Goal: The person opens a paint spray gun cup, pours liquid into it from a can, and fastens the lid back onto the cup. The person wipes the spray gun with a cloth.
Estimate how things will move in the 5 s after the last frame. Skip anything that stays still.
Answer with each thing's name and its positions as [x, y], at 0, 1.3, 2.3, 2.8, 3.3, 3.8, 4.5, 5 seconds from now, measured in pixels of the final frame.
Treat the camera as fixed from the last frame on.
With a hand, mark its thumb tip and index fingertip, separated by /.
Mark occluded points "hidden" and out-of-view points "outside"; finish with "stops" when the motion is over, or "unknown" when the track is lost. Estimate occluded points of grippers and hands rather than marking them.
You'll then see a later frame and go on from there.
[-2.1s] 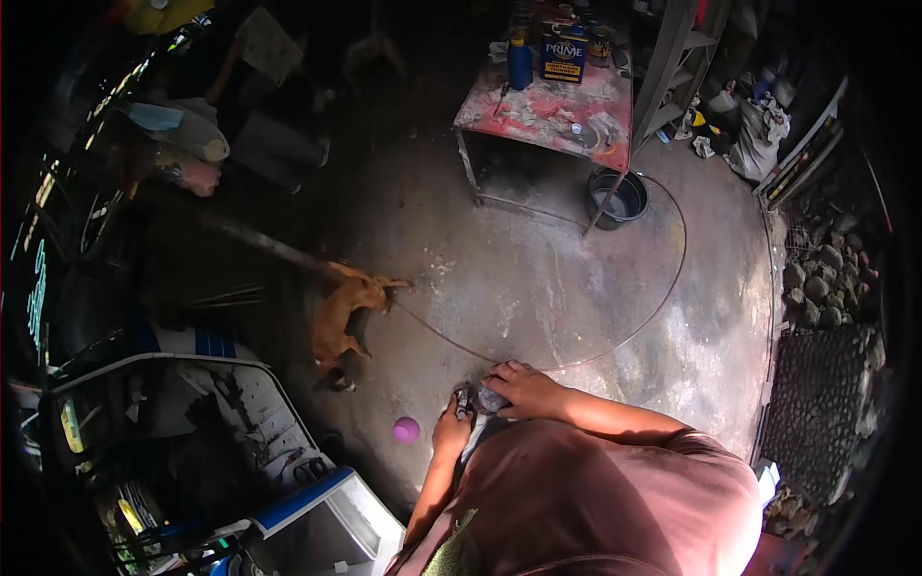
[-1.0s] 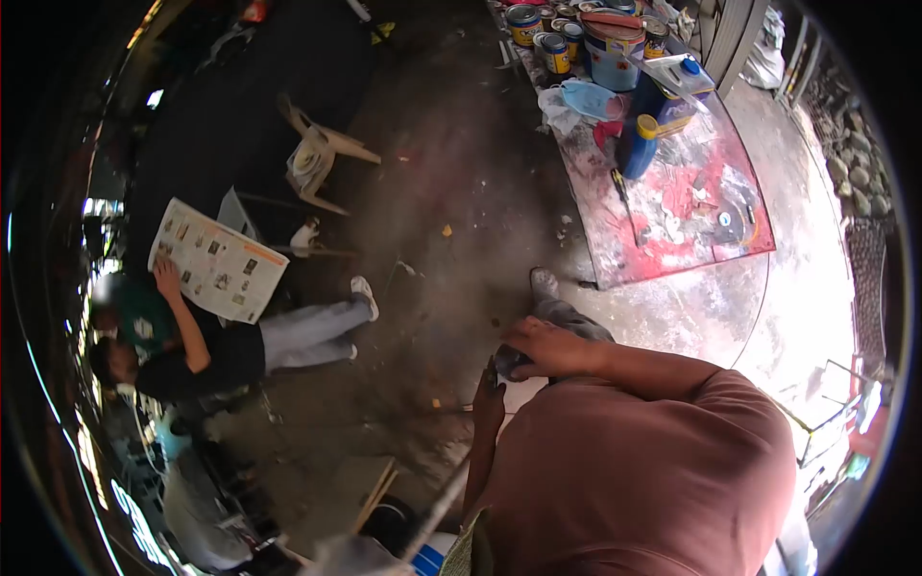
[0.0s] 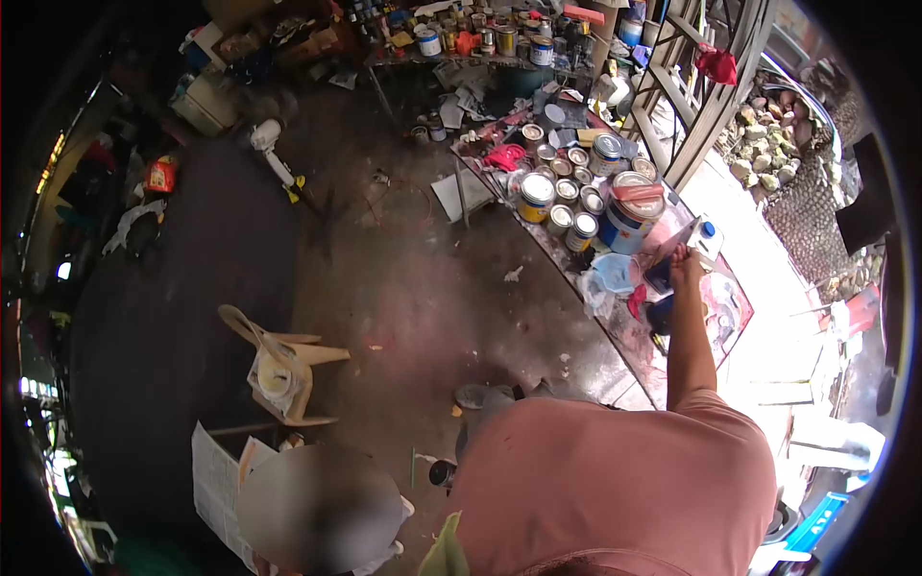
metal paint spray gun with cup: [445, 475] [411, 363] [390, 332] [381, 263] [393, 265] [412, 286] [414, 300] [408, 306]
round spray gun cup lid: [439, 472] [401, 358] [385, 323] [377, 243] [397, 246] [416, 252] [586, 246] [591, 221]
left hand: [441, 465]/[443, 464] [415, 368]/[417, 370] [393, 338]/[384, 354] [379, 268]/[375, 288] [392, 270]/[382, 289] [399, 289]/[405, 294] [397, 304]/[401, 316] [395, 312]/[401, 320]
right hand: [694, 245]/[686, 242] [568, 115]/[569, 117] [474, 72]/[482, 63] [387, 245]/[359, 235] [408, 248]/[382, 239] [420, 259]/[408, 236] [609, 237]/[595, 236] [604, 220]/[606, 234]

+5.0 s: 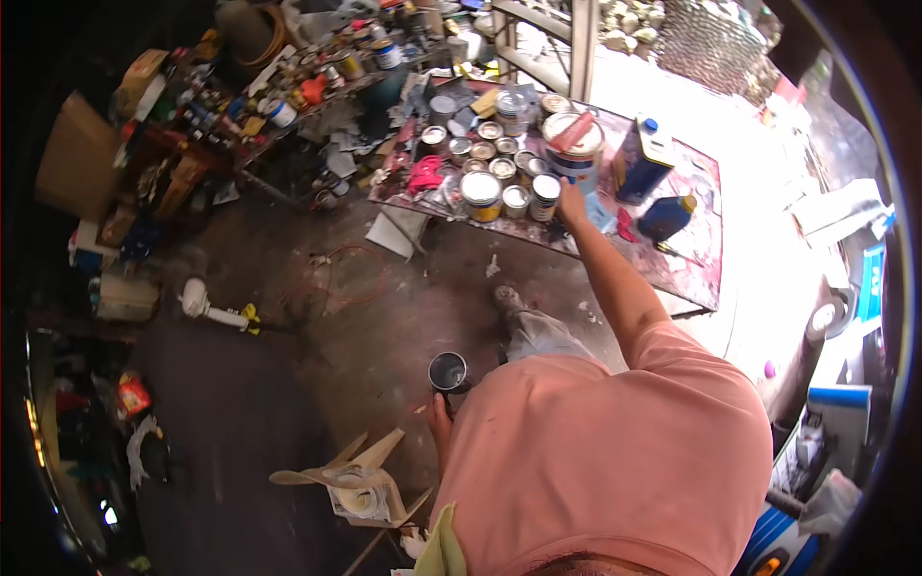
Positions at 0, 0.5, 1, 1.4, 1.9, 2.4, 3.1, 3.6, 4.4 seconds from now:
metal paint spray gun with cup: [445, 379] [474, 355] [467, 291] [469, 277] [436, 260] [420, 274] [452, 319] [450, 315] [469, 311]
blue rectangular Prime can: [641, 160] [641, 160] [639, 159] [636, 157] [655, 117] [557, 221] [536, 297] [541, 297] [548, 299]
left hand: [439, 394]/[447, 394] [462, 369]/[469, 373] [467, 307]/[445, 303] [476, 287]/[450, 281] [441, 275]/[412, 272] [410, 304]/[391, 283] [441, 334]/[435, 312] [447, 328]/[435, 307] [459, 327]/[448, 296]
right hand: [558, 178]/[565, 188] [626, 227]/[652, 210] [635, 144]/[657, 121] [636, 141]/[654, 118] [661, 99]/[666, 67] [532, 209]/[520, 177] [496, 312]/[482, 296] [503, 311]/[488, 293] [511, 321]/[506, 306]

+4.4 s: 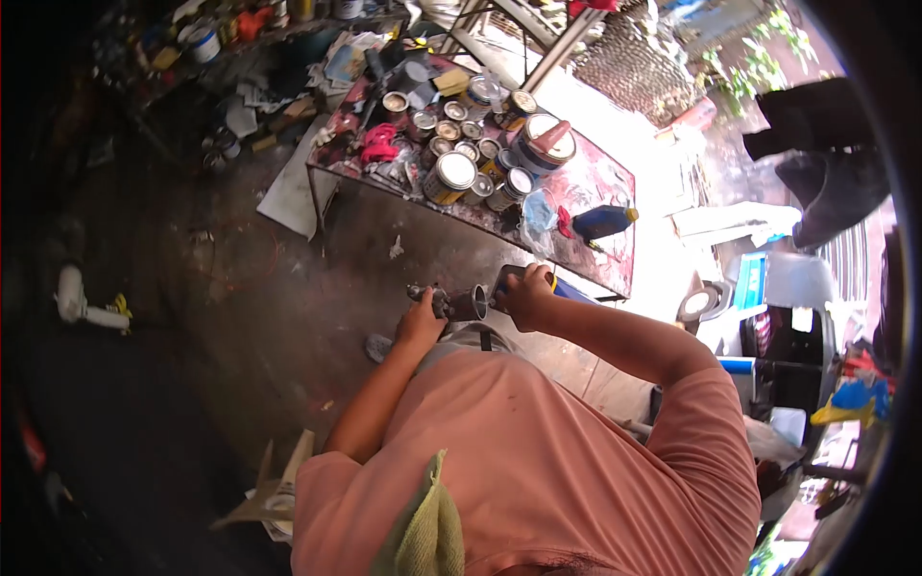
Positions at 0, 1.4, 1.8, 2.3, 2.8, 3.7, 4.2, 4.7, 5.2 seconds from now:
metal paint spray gun with cup: [454, 302] [402, 262] [428, 258] [460, 242] [456, 266] [366, 447] [306, 460] [179, 389] [147, 417]
round spray gun cup lid: [519, 181] [519, 181] [519, 181] [515, 181] [494, 183] [361, 408] [309, 417] [188, 355] [147, 372]
blue rectangular Prime can: [533, 291] [620, 125] [579, 118] stops
left hand: [444, 320]/[427, 286] [415, 274]/[420, 288] [444, 269]/[450, 282] [468, 255]/[472, 268] [461, 280]/[449, 280] [377, 442]/[354, 439] [317, 449]/[298, 443] [190, 398]/[190, 412] [167, 423]/[163, 449]
right hand: [520, 314]/[507, 298] [629, 123]/[636, 103] [589, 118]/[597, 100] [551, 186]/[539, 156] [522, 186]/[503, 172] [394, 455]/[352, 440] [316, 469]/[290, 480] [140, 366]/[115, 367] [162, 411]/[168, 408]

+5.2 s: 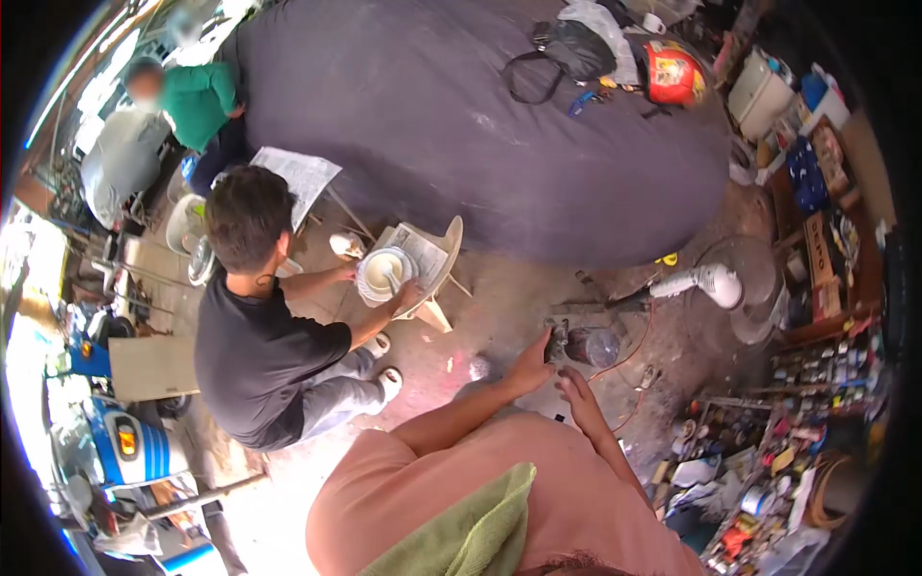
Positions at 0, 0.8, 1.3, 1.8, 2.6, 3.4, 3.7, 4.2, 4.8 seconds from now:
metal paint spray gun with cup: [578, 346] [554, 283] [545, 270] [539, 279] [557, 278] [551, 282] [552, 292] [543, 290] [541, 296]
round spray gun cup lid: [604, 347] [564, 258] [544, 247] [531, 263] [546, 267] [534, 269] [535, 278] [530, 273] [526, 281]
left hand: [556, 364]/[547, 324] [472, 377]/[461, 377] unknown
right hand: [565, 381]/[563, 371] [568, 299]/[569, 297] [560, 287]/[557, 283] [552, 297]/[544, 287] [570, 298]/[563, 288] [568, 290]/[557, 283] [569, 299]/[559, 290] [563, 299]/[551, 289] [559, 305]/[549, 297]

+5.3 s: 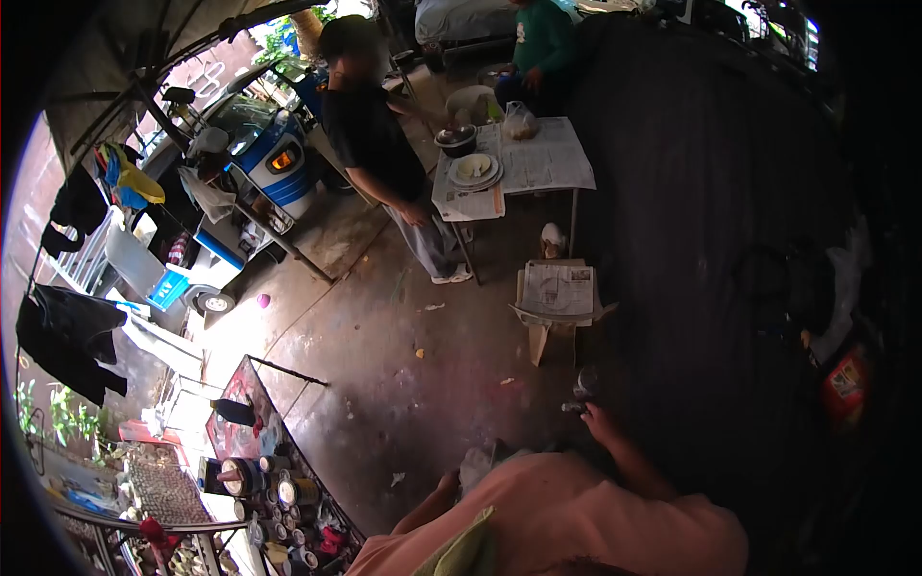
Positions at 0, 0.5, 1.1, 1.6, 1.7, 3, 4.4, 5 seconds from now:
metal paint spray gun with cup: [582, 395] [507, 408] [441, 445] [423, 456] [419, 456] [388, 483] [409, 501] [406, 499]
round spray gun cup lid: [588, 379] [508, 392] [440, 429] [422, 435] [420, 434] [392, 474] [412, 497] [408, 496]
right hand: [581, 416]/[585, 404] [515, 430]/[517, 421] [455, 468]/[456, 458] [429, 477]/[438, 470] [420, 477]/[430, 471] [442, 491]/[444, 467] [410, 512]/[416, 482] [416, 513]/[405, 483]

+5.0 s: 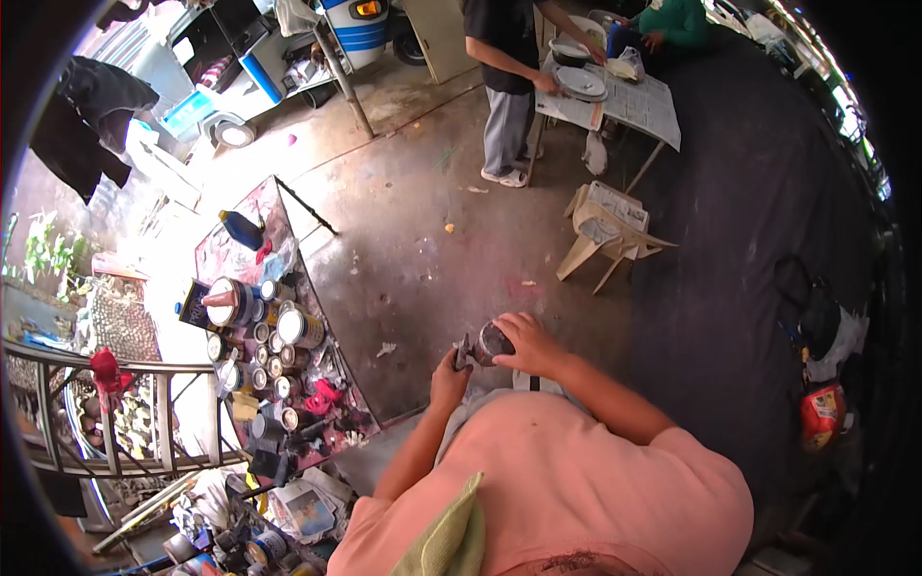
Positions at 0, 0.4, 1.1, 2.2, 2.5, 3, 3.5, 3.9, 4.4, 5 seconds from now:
metal paint spray gun with cup: [478, 346] [474, 340] [452, 343] [461, 373] [444, 407] [416, 469] [377, 483] [365, 491] [348, 496] [353, 511]
round spray gun cup lid: [496, 338] [494, 331] [565, 291] [545, 286] [522, 278] [510, 287] [509, 297] [515, 315] [494, 315] [476, 320]
left hand: [470, 368]/[455, 347] [466, 360]/[448, 340] [441, 363]/[423, 347] [461, 389]/[439, 388] [451, 416]/[437, 419] [431, 469]/[440, 470] [387, 487]/[398, 489] [375, 494]/[384, 497] [363, 500]/[371, 500] [368, 511]/[381, 514]
right hand: [498, 362]/[497, 321] [499, 352]/[496, 308] [558, 306]/[572, 269] [543, 298]/[545, 273] [521, 288]/[521, 264] [511, 300]/[508, 276] [506, 309]/[510, 281] [510, 330]/[522, 300] [491, 330]/[499, 300] [475, 334]/[475, 309]

